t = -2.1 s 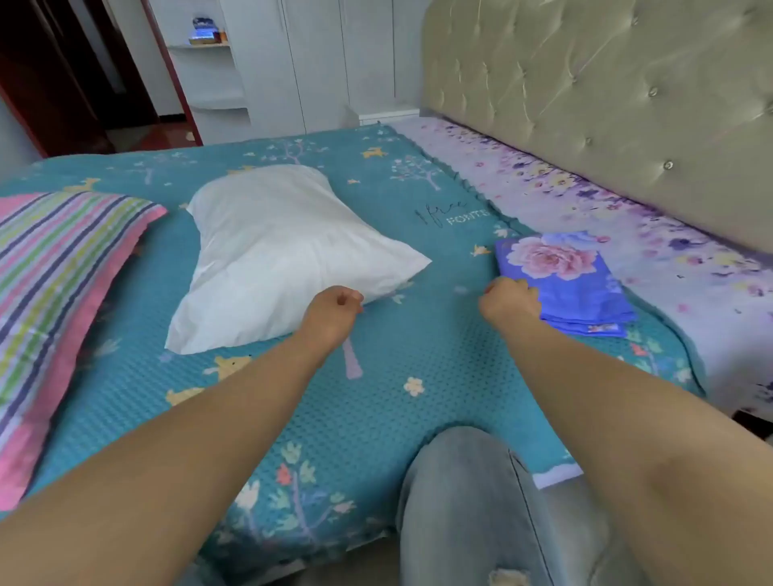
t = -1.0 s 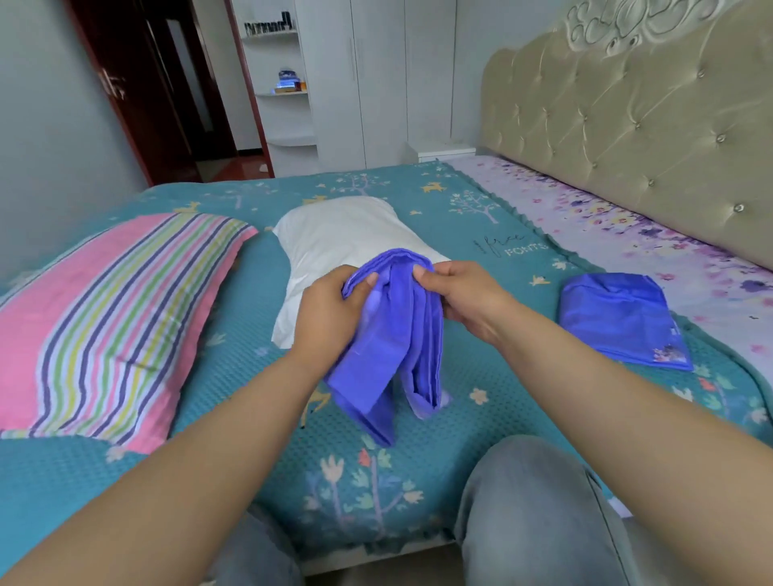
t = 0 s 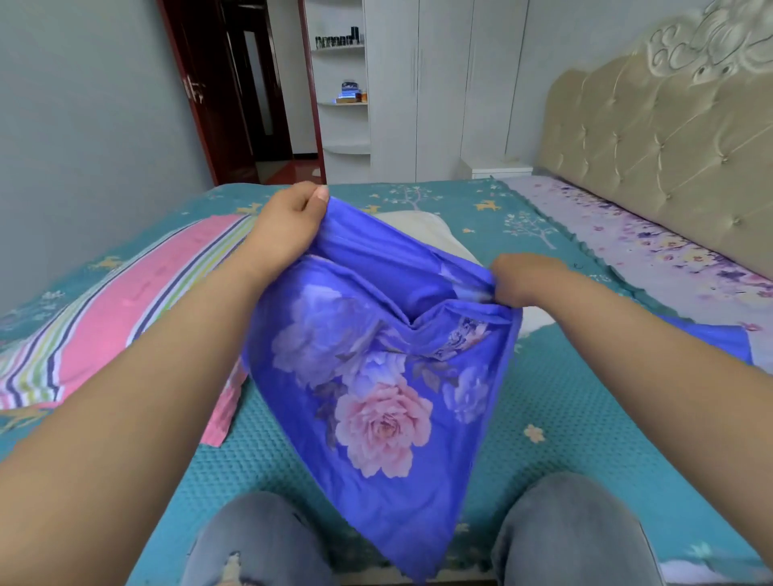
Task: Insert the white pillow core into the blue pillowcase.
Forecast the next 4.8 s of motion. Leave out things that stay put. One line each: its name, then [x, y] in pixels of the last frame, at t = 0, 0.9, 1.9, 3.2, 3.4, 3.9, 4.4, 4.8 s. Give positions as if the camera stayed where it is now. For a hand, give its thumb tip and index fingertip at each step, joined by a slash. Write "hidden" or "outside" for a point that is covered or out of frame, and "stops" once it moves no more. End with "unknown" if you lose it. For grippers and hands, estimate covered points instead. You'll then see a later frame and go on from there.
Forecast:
blue floral pillowcase: [384, 362] [380, 325] [411, 367] [260, 340] [260, 330] [321, 371] [326, 386] [279, 368]
white pillow core: [429, 236] [429, 236] [429, 236] [429, 236] [429, 236] [429, 236] [429, 236] [422, 264]
left hand: [333, 188]/[321, 214] [220, 198]/[237, 196] [425, 237]/[432, 238] [228, 330]/[165, 345] [258, 355]/[202, 333] [250, 367]/[222, 366] [282, 356]/[284, 347] [382, 294]/[361, 273]
right hand: [495, 293]/[501, 290] [552, 244]/[567, 250] [432, 337]/[468, 291] [315, 412]/[332, 416] [320, 382]/[309, 382] [439, 360]/[456, 351] [451, 374]/[454, 384] [395, 316]/[409, 277]

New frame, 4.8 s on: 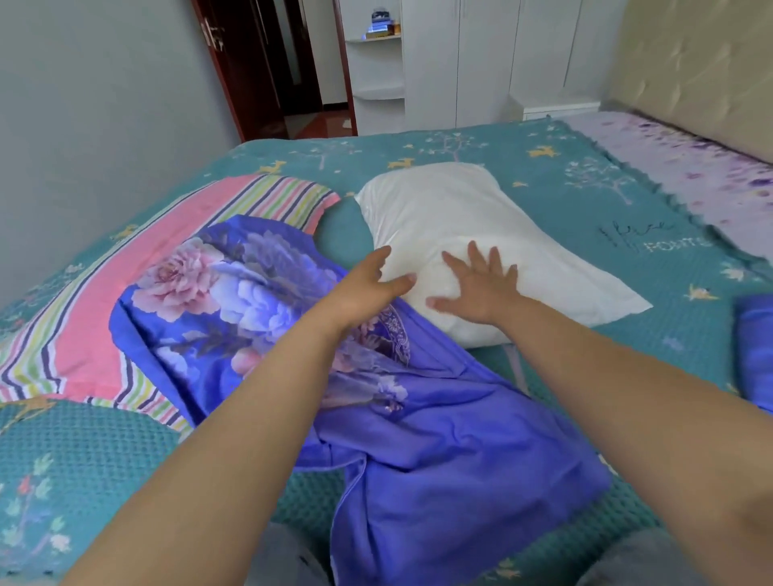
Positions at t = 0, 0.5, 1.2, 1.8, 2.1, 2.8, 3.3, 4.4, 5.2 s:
blue floral pillowcase: [356, 387] [356, 387] [356, 387] [356, 387] [356, 387] [299, 338] [276, 338] [265, 372] [262, 404]
white pillow core: [473, 248] [524, 205] [553, 316] [602, 296] outside [574, 445] [536, 428] [550, 453] [563, 454]
left hand: [413, 277]/[387, 248] [445, 243]/[415, 256] [494, 278]/[451, 278] [478, 240]/[410, 246] [511, 305]/[487, 243] [307, 367]/[291, 340] [292, 368]/[298, 374] [341, 376]/[325, 378] [308, 364]/[320, 360]
right hand: [430, 300]/[448, 250] [592, 182]/[586, 173] [509, 251]/[570, 226] [648, 192]/[614, 179] outside [423, 366]/[419, 318] [382, 383]/[389, 341] [439, 281]/[477, 271] [442, 317]/[465, 266]

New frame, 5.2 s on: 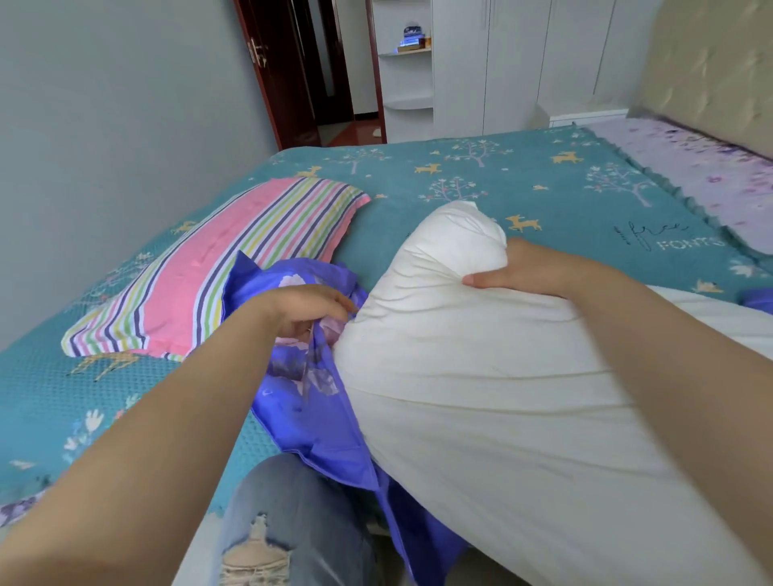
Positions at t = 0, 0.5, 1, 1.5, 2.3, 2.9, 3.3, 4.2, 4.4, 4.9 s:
blue floral pillowcase: [302, 369] [304, 357] [308, 362] [325, 366] [330, 361] [356, 335] [336, 334] [335, 321] [360, 324] [382, 363]
white pillow core: [556, 405] [566, 423] [593, 427] [594, 431] [596, 434] [597, 440] [599, 433] [593, 435] [596, 438] [617, 444]
left hand: [346, 323]/[356, 320] [343, 250]/[349, 242] [408, 225]/[410, 232] [399, 229]/[403, 237] [423, 292]/[404, 290] [485, 315]/[473, 312] [428, 281]/[435, 264] [402, 286]/[415, 273] [461, 290]/[471, 298] [405, 247]/[393, 241]
right hand: [455, 281]/[477, 249] [424, 311]/[428, 262] [385, 344]/[400, 305] [404, 325]/[422, 280] [419, 327]/[447, 316] [457, 312]/[457, 261] [441, 283]/[451, 236] [451, 294]/[458, 287] [468, 294]/[467, 288] [467, 289]/[457, 268]

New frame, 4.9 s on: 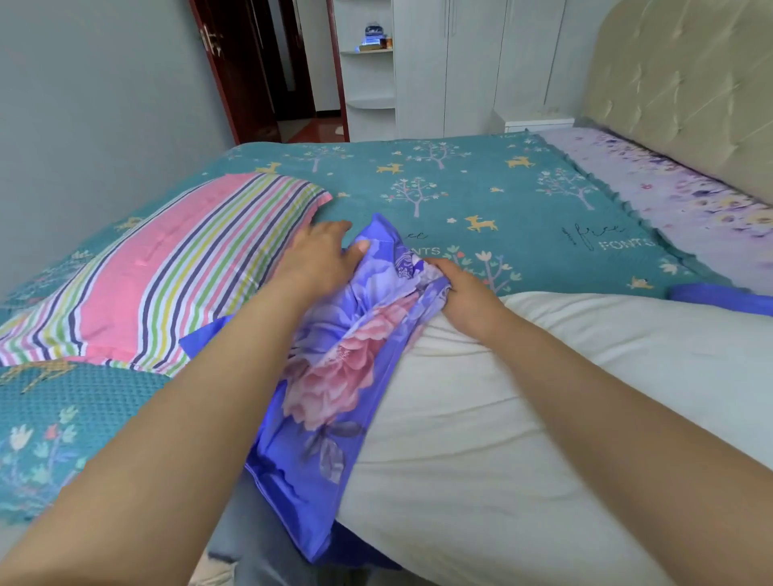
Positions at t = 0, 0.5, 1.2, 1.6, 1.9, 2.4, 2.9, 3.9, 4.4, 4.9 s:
blue floral pillowcase: [344, 362] [332, 304] [371, 324] [347, 291] [343, 311] [358, 318] stops
white pillow core: [562, 429] [545, 405] [547, 427] [534, 303] [523, 312] [517, 312] [511, 311] [530, 314] stops
left hand: [364, 245]/[353, 239] [339, 143]/[324, 173] [381, 349]/[345, 312] [327, 319]/[306, 314] [320, 349]/[293, 363] [384, 371]/[364, 382] [379, 363]/[366, 384] [285, 332]/[276, 338] [355, 342]/[345, 340] [345, 347]/[340, 355]
right hand: [425, 286]/[416, 266] [459, 233]/[456, 234] [500, 294]/[501, 302] [437, 218]/[437, 198] [388, 379]/[406, 309] [413, 335]/[413, 321] [376, 335]/[401, 341] [409, 330]/[418, 352] [397, 364]/[396, 365] [376, 348]/[377, 349]

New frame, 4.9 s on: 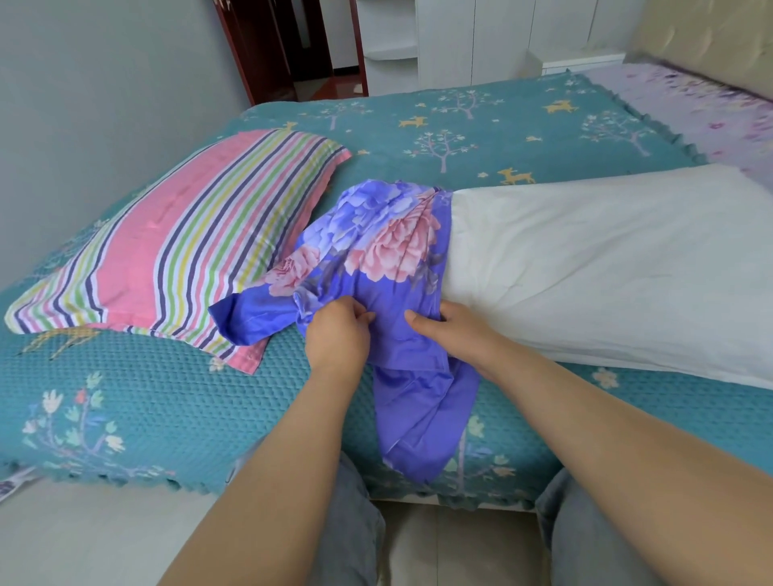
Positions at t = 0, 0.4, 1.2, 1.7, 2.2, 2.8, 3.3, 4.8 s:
blue floral pillowcase: [380, 284] [371, 282] [357, 285] [359, 284] [392, 257] [388, 291] [389, 299] [372, 306]
white pillow core: [580, 268] [570, 270] [551, 271] [547, 268] [587, 266] [611, 274] [587, 277] [546, 284]
left hand: [368, 311]/[363, 320] [420, 342]/[414, 348] [353, 330]/[359, 343] [355, 305]/[360, 309] [334, 203]/[326, 222] [320, 270]/[309, 265] [366, 265]/[351, 265] [376, 392]/[348, 365]
right hand: [402, 313]/[404, 314] [412, 302]/[412, 289] [356, 319]/[380, 349] [388, 303]/[391, 326] [409, 325]/[430, 325] [457, 301]/[486, 284] [423, 274]/[423, 287] [380, 333]/[401, 312]

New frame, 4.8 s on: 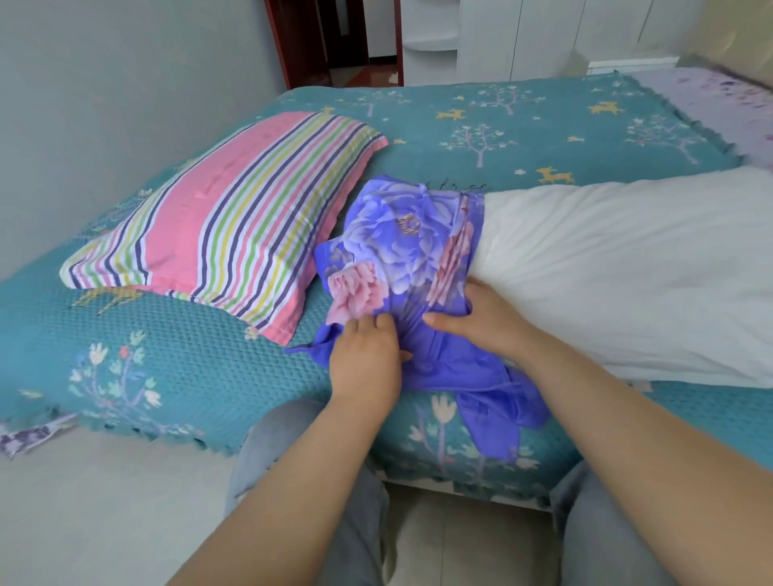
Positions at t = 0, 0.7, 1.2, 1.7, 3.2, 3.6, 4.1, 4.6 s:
blue floral pillowcase: [411, 290] [388, 290] [392, 281] [399, 272] [410, 290] [417, 287] [409, 278] [397, 276]
white pillow core: [592, 280] [563, 283] [558, 280] [567, 278] [578, 279] stops
left hand: [407, 374]/[382, 345] [362, 339]/[360, 362] [425, 364]/[413, 383] [377, 310]/[359, 308] [371, 279]/[368, 283] [452, 206]/[454, 209] [367, 298]/[367, 312] [369, 335]/[373, 331]
right hand: [417, 316]/[437, 298] [395, 336]/[414, 329] [371, 342]/[394, 297] [418, 297]/[439, 297] [434, 297]/[435, 247] [431, 262]/[448, 283] [425, 285]/[433, 284] [409, 334]/[392, 290]

